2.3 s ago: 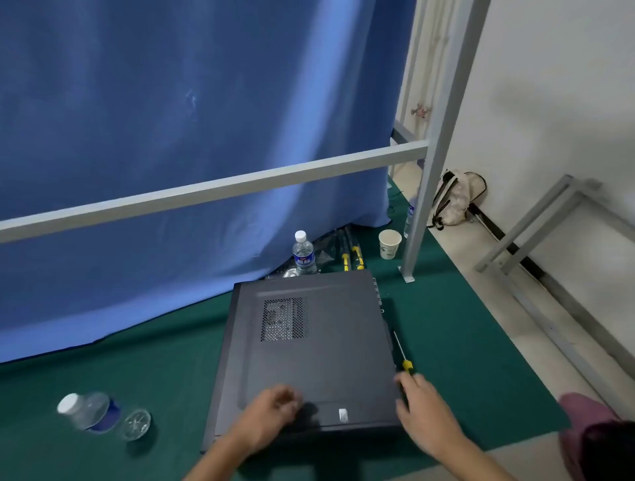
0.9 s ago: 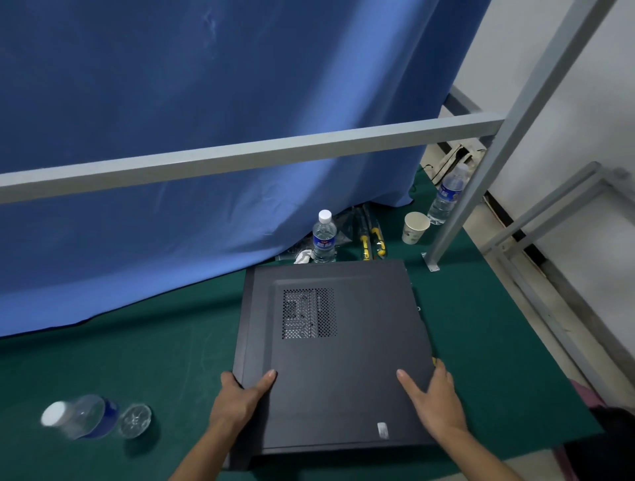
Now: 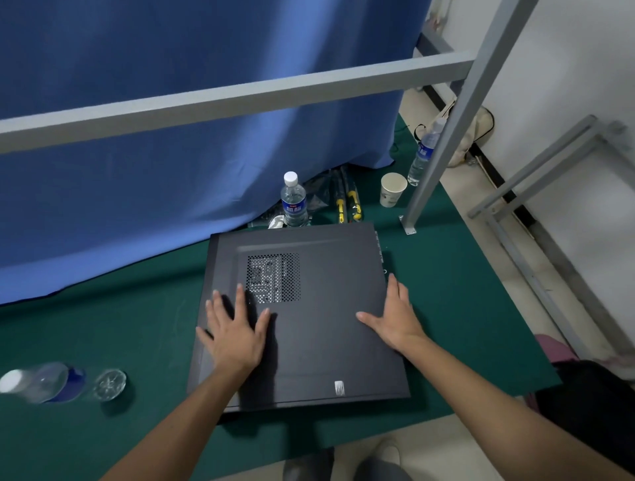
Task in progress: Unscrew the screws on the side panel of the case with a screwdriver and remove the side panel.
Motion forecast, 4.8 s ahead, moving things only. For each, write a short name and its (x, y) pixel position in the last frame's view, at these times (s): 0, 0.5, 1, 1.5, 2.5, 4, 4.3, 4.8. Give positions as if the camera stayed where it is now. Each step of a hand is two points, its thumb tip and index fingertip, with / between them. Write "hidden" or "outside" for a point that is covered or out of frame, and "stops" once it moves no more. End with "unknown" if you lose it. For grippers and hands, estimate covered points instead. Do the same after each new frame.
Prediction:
yellow and green screwdriver: (404, 324) (404, 324) (404, 324) (404, 324) (413, 321) (460, 350) (461, 346) (447, 328)
left hand: (267, 305)/(238, 282) (306, 271)/(279, 255) (305, 272)/(278, 255) (342, 263)/(307, 250) (344, 262)/(308, 249) (381, 315)/(354, 292) stops
right hand: (355, 313)/(391, 273) (357, 253)/(372, 238) (361, 246)/(379, 230) (377, 253)/(380, 237) (395, 333)/(395, 334) (480, 348)/(467, 347) (477, 344)/(467, 341) (464, 310)/(466, 316)

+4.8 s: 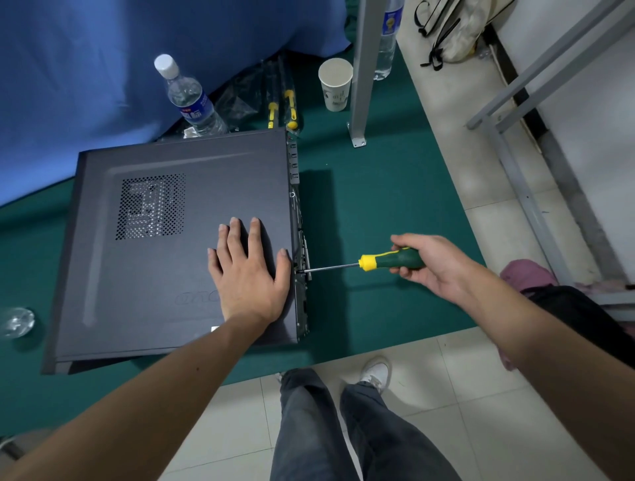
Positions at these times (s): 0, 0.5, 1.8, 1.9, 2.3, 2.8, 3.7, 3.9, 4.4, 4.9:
left hand: (278, 249)/(250, 221) (278, 250)/(251, 222) (278, 250)/(251, 222) (278, 250)/(251, 223) (278, 249)/(250, 221) (278, 249)/(250, 221) (278, 249)/(250, 221) (277, 249)/(251, 222) (277, 250)/(250, 222) (291, 278)/(289, 248)
right hand: (388, 241)/(390, 248) (394, 238)/(396, 245) (399, 243)/(399, 259) (401, 239)/(399, 259) (401, 243)/(398, 257) (400, 258)/(403, 244) (402, 239)/(401, 252) (400, 263)/(409, 246) (400, 259)/(401, 258) (405, 250)/(405, 259)

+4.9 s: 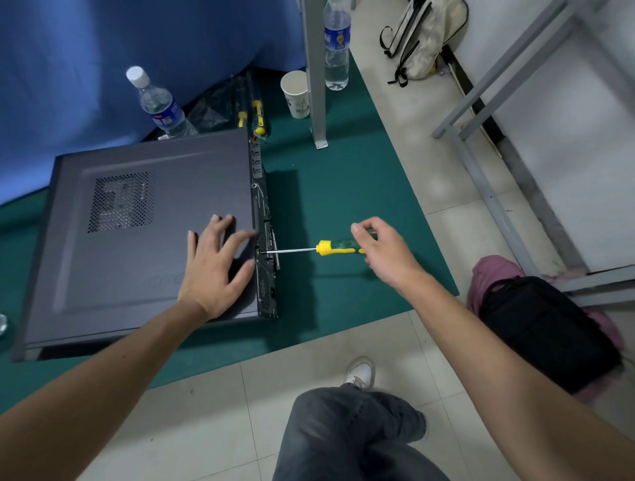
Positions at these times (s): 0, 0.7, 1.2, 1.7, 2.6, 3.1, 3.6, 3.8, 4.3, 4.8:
yellow and green screwdriver: (324, 248) (324, 247) (324, 249) (334, 241) (295, 208) (302, 216) (314, 229) (313, 201) (301, 155) (305, 152)
small metal screw: (263, 252) (263, 253) (264, 253) (271, 251) (282, 227) (287, 229) stops
left hand: (251, 257)/(250, 232) (258, 257)/(257, 253) (258, 261)/(256, 254) (263, 244)/(263, 243) (283, 214)/(281, 230) (245, 158)/(239, 175) (218, 155)/(207, 138) (220, 134)/(210, 143) (228, 132)/(210, 144) (229, 133)/(210, 143)
right hand: (352, 226)/(353, 235) (350, 249)/(354, 224) (348, 231)/(349, 233) (361, 243)/(365, 217) (277, 226)/(283, 228) (294, 231)/(296, 238) (311, 254)/(310, 248) (312, 224)/(316, 206) (318, 153)/(314, 156) (322, 145)/(318, 150)

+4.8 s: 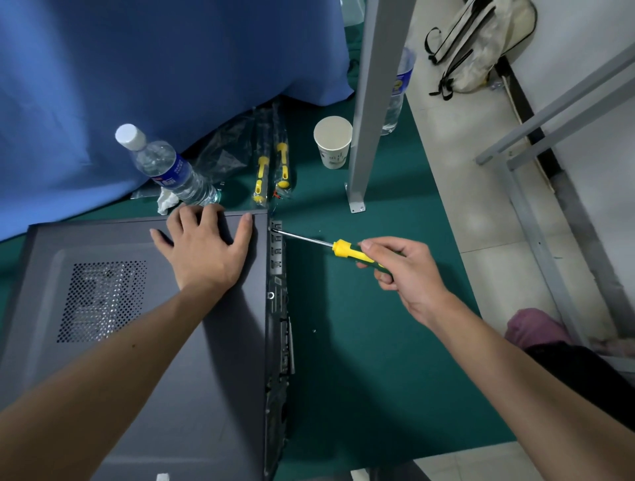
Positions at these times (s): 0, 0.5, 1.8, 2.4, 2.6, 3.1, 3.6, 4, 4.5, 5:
yellow and green screwdriver: (341, 249) (344, 236) (344, 216) (344, 222) (344, 223) (345, 228) (345, 223) (345, 221) (346, 226) (348, 227)
left hand: (244, 214)/(219, 218) (244, 214)/(220, 217) (244, 214)/(217, 218) (243, 215)/(218, 219) (244, 214)/(218, 219) (244, 214)/(218, 218) (243, 214)/(219, 219) (244, 215)/(220, 220) (244, 215)/(223, 216) (241, 218)/(232, 208)
right hand: (366, 245)/(359, 247) (361, 235)/(360, 227) (374, 208)/(377, 194) (376, 205)/(378, 213) (374, 214)/(379, 205) (375, 209)/(376, 223) (381, 214)/(382, 203) (378, 209)/(384, 201) (379, 207)/(381, 211) (380, 206)/(382, 221)

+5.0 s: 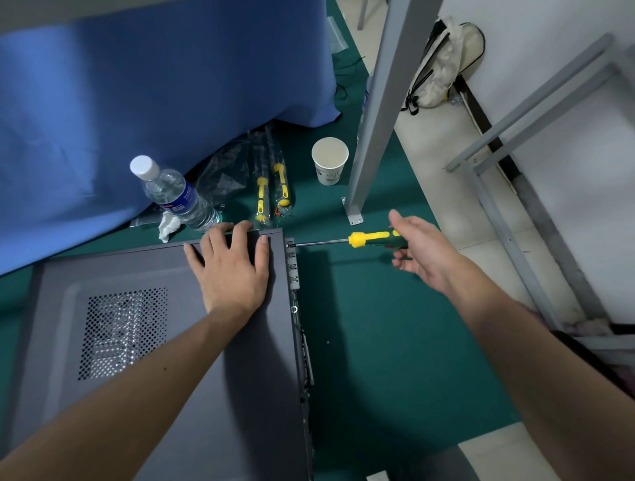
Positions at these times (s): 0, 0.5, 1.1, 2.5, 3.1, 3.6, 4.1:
yellow and green screwdriver: (357, 239) (356, 234) (355, 236) (364, 264) (370, 292) (357, 287) (340, 307)
small metal screw: (291, 245) (290, 245) (290, 247) (299, 252) (315, 280) (329, 307) hidden
left hand: (259, 238)/(246, 229) (265, 240)/(251, 229) (288, 256)/(262, 230) (299, 246)/(297, 248) (326, 286)/(333, 273) (329, 314)/(328, 296) (278, 291)/(281, 265)
right hand: (386, 218)/(388, 231) (384, 218)/(388, 217) (382, 224)/(378, 216) (399, 261)/(394, 262) (364, 326)/(357, 316) (331, 310)/(334, 316) (328, 326)/(331, 332)

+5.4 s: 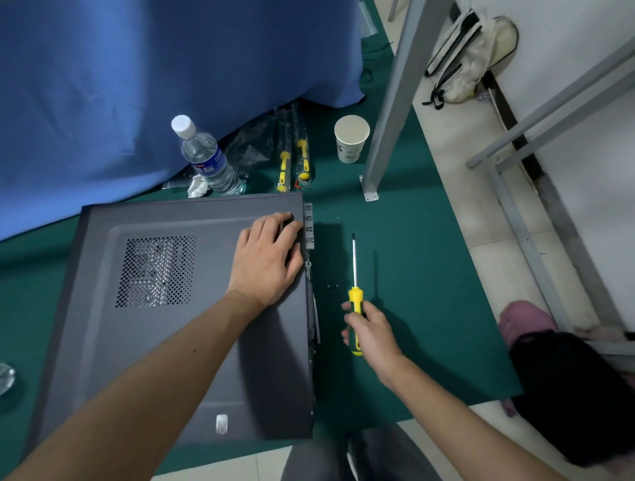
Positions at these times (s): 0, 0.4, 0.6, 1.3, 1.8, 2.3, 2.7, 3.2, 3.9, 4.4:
yellow and green screwdriver: (356, 296) (341, 298) (302, 317) (241, 298) (362, 316) (347, 334) (347, 334) hidden hidden hidden
dark gray vented side panel: (189, 309) (189, 309) (189, 309) (189, 309) (189, 309) (189, 309) (197, 313) (199, 314) (208, 313) (211, 315)
left hand: (294, 245)/(293, 226) (341, 314)/(348, 312) (303, 332)/(310, 332) (234, 323)/(237, 311) (259, 336)/(243, 258) (259, 337)/(243, 258) (145, 302)/(100, 274) (125, 297)/(69, 288) (132, 299)/(79, 288) (139, 300)/(86, 285)
right hand: (348, 317)/(341, 310) (330, 340)/(339, 310) (301, 378)/(309, 336) (261, 314)/(260, 320) (359, 325)/(372, 343) (327, 297)/(328, 307) (285, 267)/(307, 286) (283, 271)/(303, 286) (291, 270)/(310, 280) (298, 267)/(325, 266)

